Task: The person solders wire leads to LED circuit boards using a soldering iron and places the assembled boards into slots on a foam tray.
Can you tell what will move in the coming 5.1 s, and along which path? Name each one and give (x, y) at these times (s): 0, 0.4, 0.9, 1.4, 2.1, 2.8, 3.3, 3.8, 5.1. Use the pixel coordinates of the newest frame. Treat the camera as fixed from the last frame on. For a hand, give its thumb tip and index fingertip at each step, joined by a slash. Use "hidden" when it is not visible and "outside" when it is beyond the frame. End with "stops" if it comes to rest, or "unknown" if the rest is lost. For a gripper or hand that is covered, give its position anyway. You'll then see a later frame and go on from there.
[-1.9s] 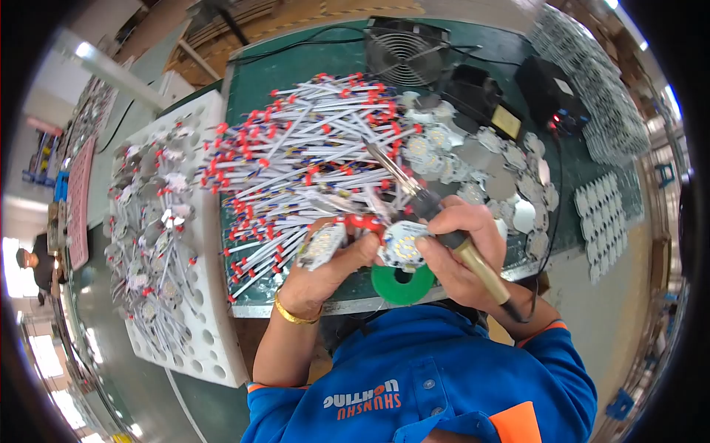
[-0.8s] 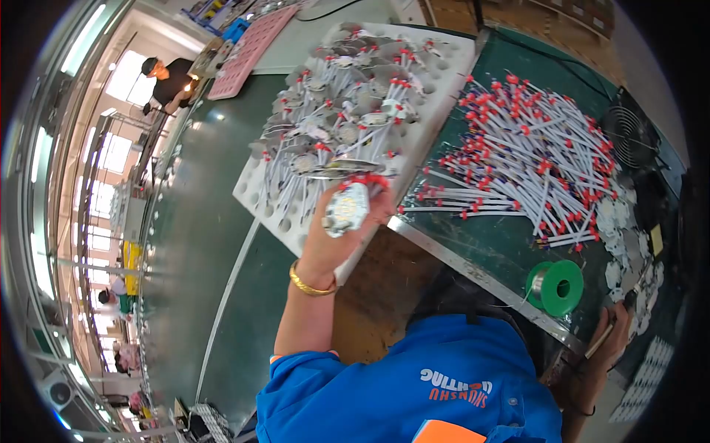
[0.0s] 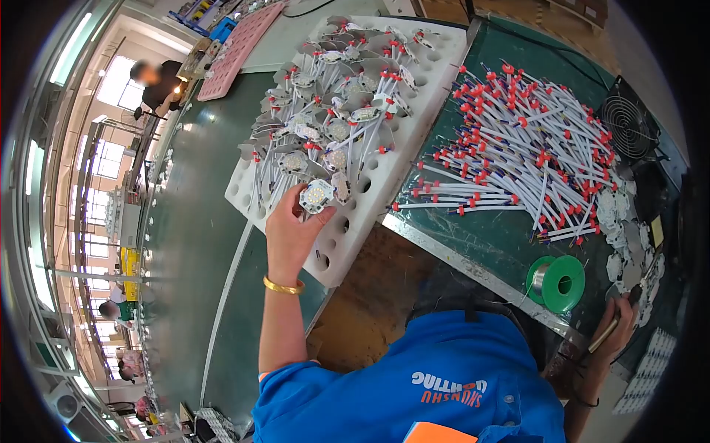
soldering iron: (621, 310) (621, 320) (621, 319) (633, 313) (638, 297) (640, 290) (647, 282) (648, 259) (658, 241)
round white LED board: hidden (616, 294) (616, 294) (619, 293) (621, 296) (617, 292) (624, 273) (627, 264) (634, 247)
white wire lead with red plug: hidden hidden hidden hidden (556, 160) (543, 141) (577, 200) (582, 220) (601, 239)
left hand: (337, 214)/(316, 194) (329, 227)/(301, 202) (303, 224)/(296, 197) (322, 232)/(298, 197) (551, 167)/(555, 158) (551, 149)/(546, 143) (579, 198)/(578, 173) (588, 229)/(590, 211) (606, 238)/(605, 236)
right hand: (615, 301)/(622, 298) (619, 302)/(627, 301) (618, 303)/(626, 303) (620, 300)/(629, 303) (615, 301)/(628, 304) (614, 297)/(632, 295) (609, 287)/(637, 292) (618, 273)/(638, 267) (634, 249)/(652, 253)

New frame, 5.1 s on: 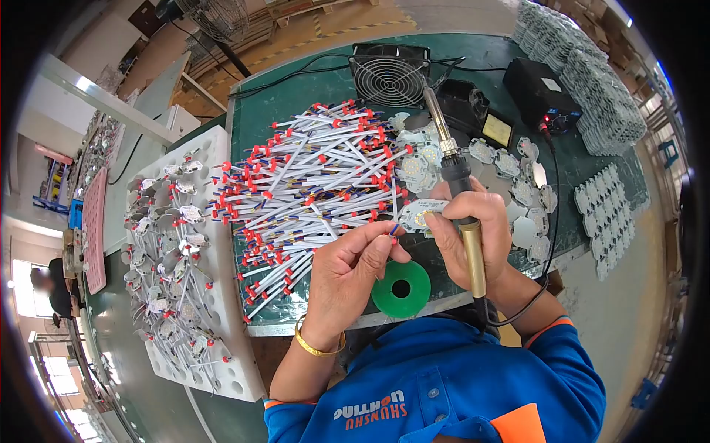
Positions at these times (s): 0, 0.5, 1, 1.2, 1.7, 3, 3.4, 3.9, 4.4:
soldering iron: (457, 177) (416, 252) (411, 186) (406, 188) (393, 190) (453, 319) (450, 317) (455, 308) (458, 260)
round white LED board: (424, 216) (392, 239) (403, 234) (401, 236) (395, 237) (378, 253) (375, 252) (370, 239) (375, 239)
white wire lead with red plug: (387, 237) (375, 239) (366, 254) (365, 254) (365, 254) (350, 285) (349, 284) (346, 270) (350, 268)
left hand: (386, 236)/(397, 225) (375, 235)/(387, 235) (386, 252)/(385, 236) (383, 252)/(382, 237) (382, 254)/(385, 239) (368, 280)/(368, 268) (365, 279)/(367, 266) (360, 267)/(366, 263) (366, 266)/(365, 272)
right hand: (431, 213)/(452, 201) (419, 278)/(409, 277) (414, 231)/(419, 211) (411, 235)/(415, 216) (402, 243)/(404, 219) (461, 343)/(450, 339) (457, 332)/(445, 334) (462, 317)/(450, 326) (457, 315)/(454, 276)

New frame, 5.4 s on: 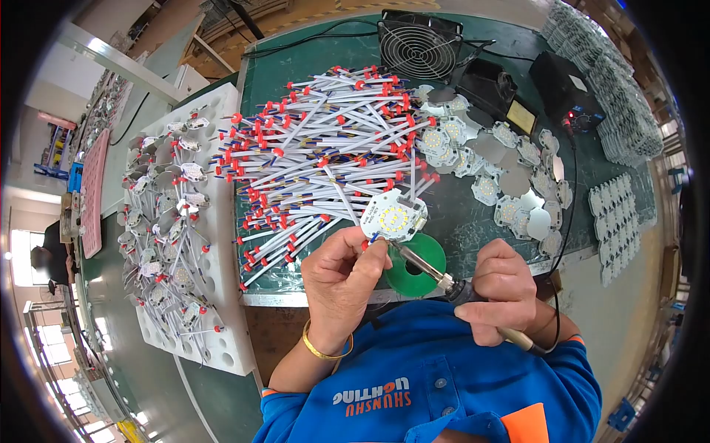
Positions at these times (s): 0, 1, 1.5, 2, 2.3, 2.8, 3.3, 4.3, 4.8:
soldering iron: (464, 293) (447, 183) (447, 189) (447, 202) (448, 217) (483, 293) (469, 301) (442, 207) (443, 213)
round white LED board: (394, 216) (422, 212) (419, 214) (417, 224) (405, 233) (414, 248) (415, 250) (416, 236) (426, 246)
white wire lead with red plug: (364, 246) (383, 224) (390, 226) (389, 229) (376, 234) (370, 260) (370, 263) (389, 234) (396, 238)
left hand: (380, 244)/(384, 235) (403, 231)/(398, 204) (397, 233)/(399, 209) (394, 235)/(395, 219) (382, 239)/(382, 223) (391, 258)/(396, 243) (391, 261)/(396, 246) (389, 241)/(396, 229) (397, 236)/(403, 227)
right hand: (472, 306)/(460, 311) (435, 218)/(444, 208) (425, 224)/(446, 215) (421, 235)/(445, 230) (424, 247)/(445, 242) (480, 321)/(484, 309) (471, 315)/(464, 321) (439, 250)/(448, 227) (440, 243)/(451, 228)

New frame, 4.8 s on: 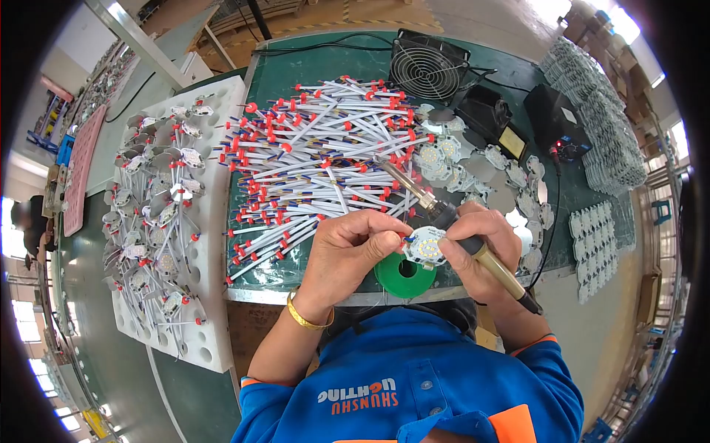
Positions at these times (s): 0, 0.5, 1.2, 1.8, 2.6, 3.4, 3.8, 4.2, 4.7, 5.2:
soldering iron: (444, 216) (438, 207) (533, 229) (555, 207) (481, 209) (489, 180) (463, 164) (460, 168) (442, 199) (443, 182)
round white LED board: (426, 246) (412, 239) (273, 207) (261, 193) (295, 165) (304, 214) (320, 215) (324, 208) (317, 211) (315, 244)
white wire lead with red plug: (397, 237) (383, 234) (314, 250) (293, 205) (295, 193) (338, 228) (353, 232) (354, 227) (350, 229) (352, 242)
round white LED board: hidden hidden hidden (545, 194) (459, 229) (455, 203) (427, 195) (427, 196) (412, 219) (413, 212)
white wire lead with red plug: hidden hidden (349, 201) (349, 201) (337, 208) (388, 218) (396, 215) (398, 215) (385, 220) (385, 226)
left hand: (400, 234)/(404, 228) (376, 218)/(389, 226) (284, 241)/(311, 218) (320, 186)/(327, 176) (306, 170)/(302, 155) (377, 215)/(389, 207) (396, 226)/(402, 217) (396, 221)/(405, 215) (391, 217)/(397, 211) (398, 231)/(398, 215)
right hand: (438, 244)/(451, 230) (432, 240)/(442, 225) (518, 247)/(528, 233) (542, 215)/(544, 206) (466, 230)/(472, 219) (469, 208)/(484, 191) (440, 198)/(460, 180) (437, 196)/(454, 184) (430, 227)/(436, 217) (430, 214)/(441, 200)

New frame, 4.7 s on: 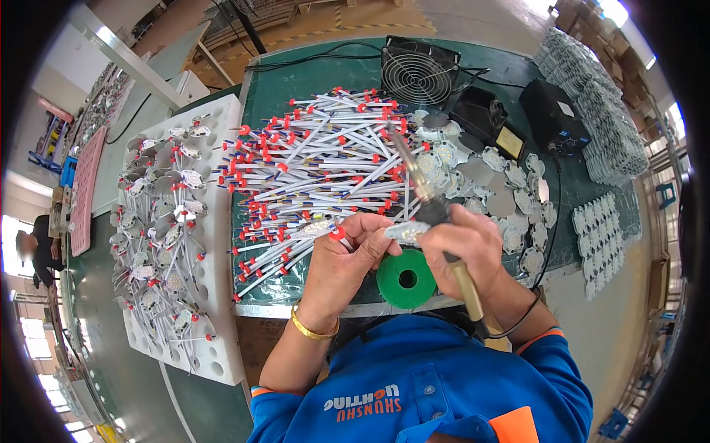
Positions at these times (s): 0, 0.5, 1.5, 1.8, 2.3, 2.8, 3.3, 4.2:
soldering iron: (435, 213) (435, 196) (483, 239) (471, 309) (457, 317) (454, 315) (456, 314) (460, 211)
round white LED board: (314, 229) (314, 262) (301, 274) (307, 287) (309, 292) (309, 290) (309, 292) (316, 268)
white wire lead with red plug: (347, 245) (350, 258) (338, 275) (343, 281) (346, 285) (345, 284) (346, 285) (352, 273)
round white LED board: (407, 233) (407, 226) (392, 237) (392, 242) (396, 246) (395, 245) (396, 246) (406, 241)
white wire lead with red plug: (380, 236) (380, 241) (368, 259) (368, 264) (371, 269) (370, 267) (371, 268) (381, 261)
left hand: (386, 232)/(393, 225) (394, 245)/(393, 228) (384, 260)/(382, 257) (384, 266)/(382, 266) (384, 270)/(384, 262) (384, 269)/(383, 259) (386, 270)/(385, 269) (392, 261)/(390, 263)
right hand: (425, 240)/(428, 232) (424, 227)/(433, 214) (449, 300)/(462, 257) (467, 356)/(466, 323) (453, 330)/(446, 336) (453, 331)/(444, 334) (454, 330)/(444, 334) (445, 253)/(448, 235)

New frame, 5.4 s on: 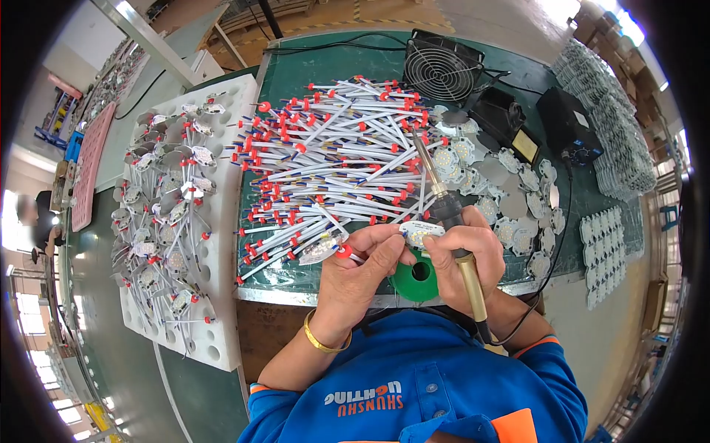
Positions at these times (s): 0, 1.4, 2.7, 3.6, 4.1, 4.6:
soldering iron: (448, 213) (472, 242) (464, 307) (476, 275) (439, 206) (433, 214)
round white LED board: (322, 248) (332, 293) (351, 309) (337, 282) (337, 251) (331, 232)
white wire lead with red plug: (356, 258) (353, 272) (370, 288) (360, 264) (365, 241) (360, 235)
round white LED board: (420, 234) (401, 239) (419, 252) (416, 246) (419, 234) (419, 250)
white wire lead with red plug: (394, 236) (379, 238) (394, 252) (393, 241) (395, 233) (392, 251)
left hand: (394, 241)/(402, 228) (382, 244)/(381, 236) (395, 253)/(400, 246) (392, 246)/(394, 239) (395, 233)/(400, 224) (389, 228)/(400, 230)
right hand: (426, 241)/(440, 237) (444, 272)/(463, 261) (461, 323)/(456, 324) (478, 292)/(474, 287) (429, 236)/(442, 221) (434, 248)/(446, 225)

